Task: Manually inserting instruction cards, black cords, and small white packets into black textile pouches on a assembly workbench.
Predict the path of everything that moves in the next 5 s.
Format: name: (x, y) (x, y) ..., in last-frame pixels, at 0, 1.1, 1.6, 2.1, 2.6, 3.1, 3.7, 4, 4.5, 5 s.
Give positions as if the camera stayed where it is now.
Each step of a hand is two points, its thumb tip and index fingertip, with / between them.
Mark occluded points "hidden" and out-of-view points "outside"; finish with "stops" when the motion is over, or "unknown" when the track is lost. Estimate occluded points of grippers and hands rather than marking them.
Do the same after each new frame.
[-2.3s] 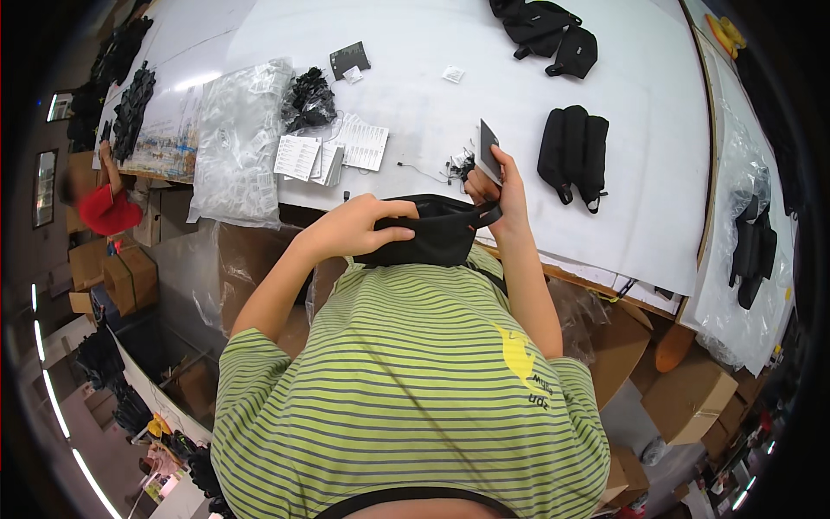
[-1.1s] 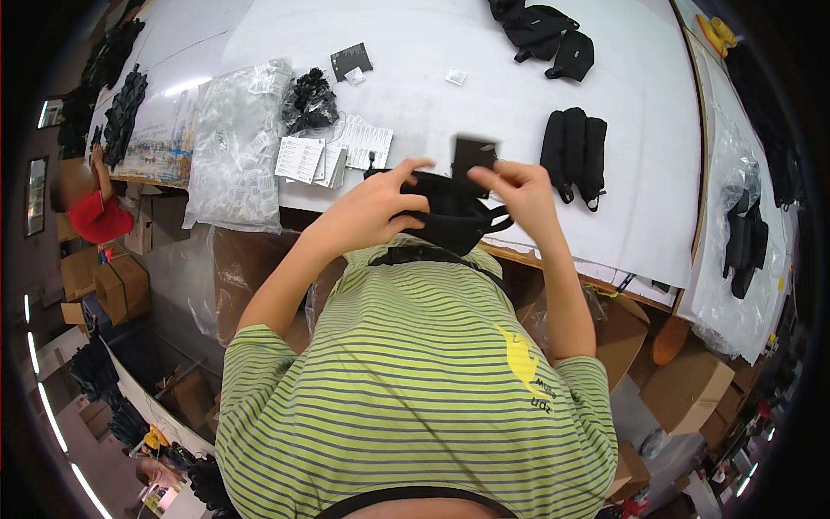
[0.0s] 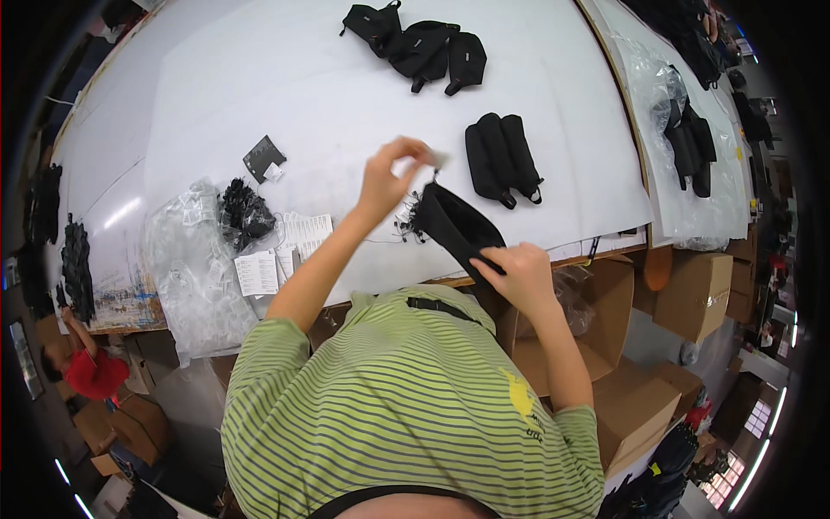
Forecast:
black zip pouch: (459, 230) (412, 252) (371, 207) (424, 260) (553, 131) (538, 155) stops
black and white instruction card: (255, 274) (255, 274) (255, 274) (255, 274) (255, 274) (258, 275) (274, 302) (285, 284) (293, 271) (316, 279)
thin black cord: hidden hidden hidden hidden hidden hidden (401, 219) (400, 219) (399, 215) (352, 238)
left hand: (420, 163)/(422, 158) (405, 232)/(409, 225) (360, 208)/(363, 198) (381, 259)/(382, 235) (260, 269)/(234, 266) (255, 271)/(235, 271) (273, 292)/(267, 289) (287, 277)/(282, 273) (319, 258)/(300, 252) (337, 261)/(332, 252)
right hand: (477, 263)/(488, 258) (444, 194)/(447, 186) (426, 271)/(404, 247) (474, 250)/(453, 230) (555, 171)/(555, 155) (405, 227)/(407, 220) (401, 213)/(405, 214) (398, 212)/(403, 211) (391, 206)/(392, 204) (348, 247)/(351, 242)

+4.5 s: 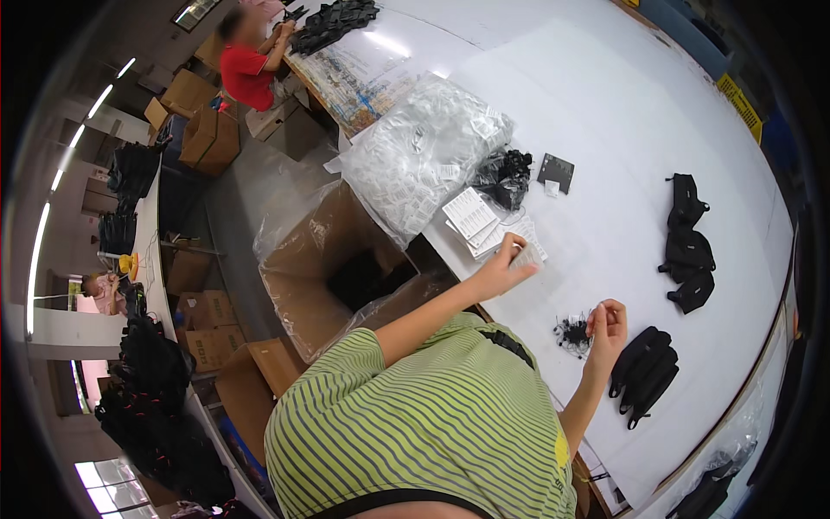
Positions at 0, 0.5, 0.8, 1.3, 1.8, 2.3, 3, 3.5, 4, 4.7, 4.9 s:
black zip pouch: (686, 250) (686, 250) (686, 250) (686, 250) (686, 250) (686, 250) (588, 296) (562, 304) (558, 306) (555, 291) (552, 290)
black zip pouch: (685, 202) (685, 202) (685, 202) (685, 202) (685, 202) (685, 202) (595, 231) (567, 231) (573, 251) stops
black zip pouch: (682, 272) (682, 272) (682, 272) (682, 272) (682, 272) (682, 272) (613, 284) (594, 291) stops
black and white instruction card: (525, 253) (561, 283) (563, 298) (556, 319) (653, 311) (669, 331) (633, 350) (587, 329) hidden hidden hidden
thin black cord: (595, 315) (574, 291) (587, 298) (567, 309) (623, 310) (640, 350) hidden hidden hidden hidden hidden
left hand: (531, 267)/(522, 247) (555, 288)/(558, 280) (559, 301)/(567, 294) (559, 297)/(561, 303) (622, 296)/(619, 298) (662, 266)/(683, 239) (571, 298)/(583, 277) (553, 265)/(550, 248) (563, 298)/(562, 294) (549, 311)/(548, 306) (548, 311)/(548, 305)
right hand: (599, 306)/(600, 306) (568, 291)/(569, 291) (575, 299)/(577, 300) (568, 314)/(573, 317) (626, 325)/(621, 316) (645, 344)/(639, 343) (626, 358)/(620, 356) (586, 331)/(579, 331) (564, 312)/(559, 312) (555, 320)/(558, 317) (553, 319)/(556, 317)

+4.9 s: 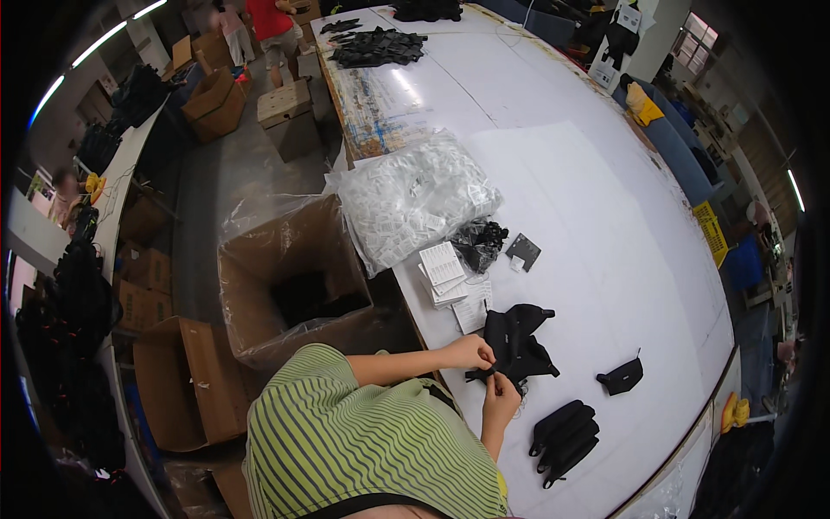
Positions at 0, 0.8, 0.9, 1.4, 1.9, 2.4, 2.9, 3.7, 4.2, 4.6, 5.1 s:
black zip pouch: (498, 350) (497, 343) (497, 342) (496, 343) (496, 343) (495, 340) (492, 338) (494, 334) (493, 332) (492, 333) (502, 377)
black and white instruction card: hidden hidden hidden (494, 383) hidden hidden hidden (521, 370) (522, 366) (528, 367) (531, 357)
left hand: (488, 368)/(488, 363) (514, 367)/(508, 367) (515, 365)/(508, 365) (512, 369)/(507, 368) (515, 375)/(505, 374) (513, 371)/(502, 372) (509, 362)/(499, 369) (510, 381)/(507, 379) (510, 382)/(507, 377) (514, 381)/(510, 377) (519, 376)/(514, 373)
right hand: (492, 376)/(495, 375) (508, 376)/(511, 373) (508, 375)/(511, 372) (515, 376)/(517, 374) (519, 376)/(520, 373) (516, 371)/(519, 370) (508, 370)/(507, 372) (522, 374)/(525, 367) (521, 374)/(527, 369) (524, 372)/(528, 370) (530, 369)/(536, 369)

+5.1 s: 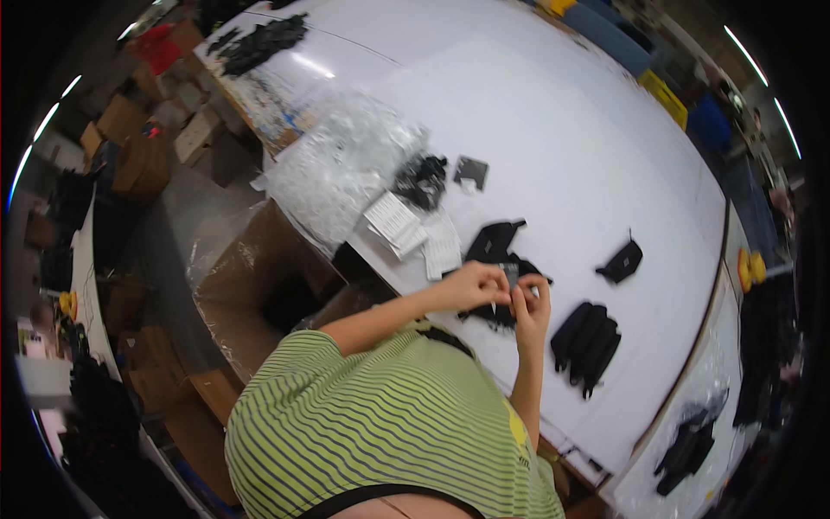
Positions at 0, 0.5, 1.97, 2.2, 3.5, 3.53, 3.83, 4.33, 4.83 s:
black zip pouch: (485, 308) (471, 309) (470, 307) (468, 302) (475, 321) (476, 322) (448, 312) (455, 317) (483, 324)
black and white instruction card: (510, 275) (502, 275) hidden hidden (510, 344) (511, 346) (524, 358) (582, 295) (539, 276)
left hand: (505, 299)/(499, 297) (489, 289)/(489, 286) (452, 316)/(454, 308) (452, 319)/(457, 307) (457, 322)/(457, 305) (457, 322)/(458, 304) (441, 313)/(449, 291) (441, 327)/(450, 306) (455, 340)/(464, 327)
right hand: (514, 288)/(520, 285) (510, 290)/(514, 285) (488, 309)/(490, 305) (489, 307)/(491, 303) (494, 348)/(503, 335) (496, 350)/(506, 336) (512, 362)/(521, 362) (584, 299)/(575, 296) (549, 276)/(540, 284)

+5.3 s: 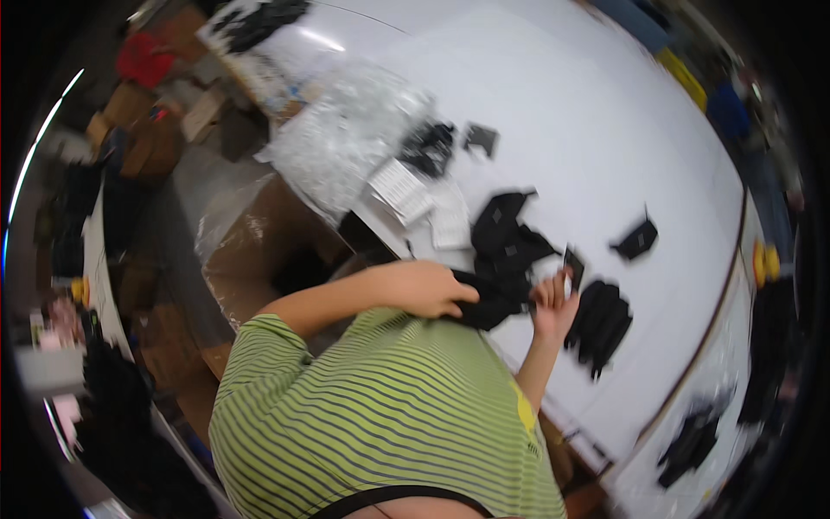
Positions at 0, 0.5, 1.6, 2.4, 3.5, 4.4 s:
black zip pouch: (485, 300) (471, 307) (491, 314) (537, 312) (508, 217) (526, 238)
left hand: (460, 317)/(466, 303) (453, 320)/(451, 306) (481, 306)/(492, 294) (491, 163)/(489, 162) (513, 210)/(512, 195) (545, 211)/(548, 220)
right hand: (576, 275)/(568, 278) (558, 279)/(550, 280) (495, 320)/(507, 313) (539, 338)/(554, 343) (562, 258)/(545, 269) (552, 263)/(557, 261)

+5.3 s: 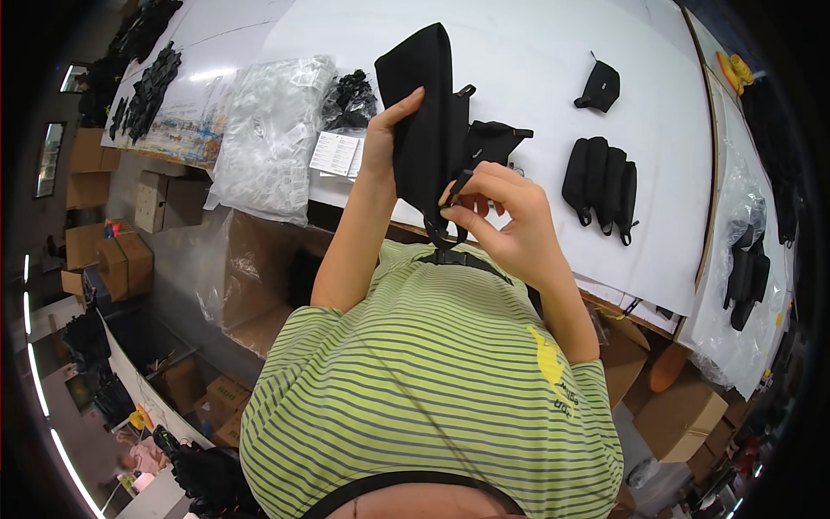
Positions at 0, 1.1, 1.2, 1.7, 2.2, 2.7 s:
black zip pouch: (427, 127) (493, 184) (501, 203) (649, 195) (634, 204) (634, 204)
left hand: (414, 83)/(424, 108) (459, 166)/(465, 153) (482, 180)/(484, 168) (360, 162)/(335, 139) (347, 163)/(338, 150) (343, 160)/(339, 153)
right hand: (454, 211)/(461, 200) (537, 180)/(539, 169) (549, 214)/(544, 196) (646, 234)/(665, 216) (602, 210)/(606, 205) (550, 214)/(553, 217)

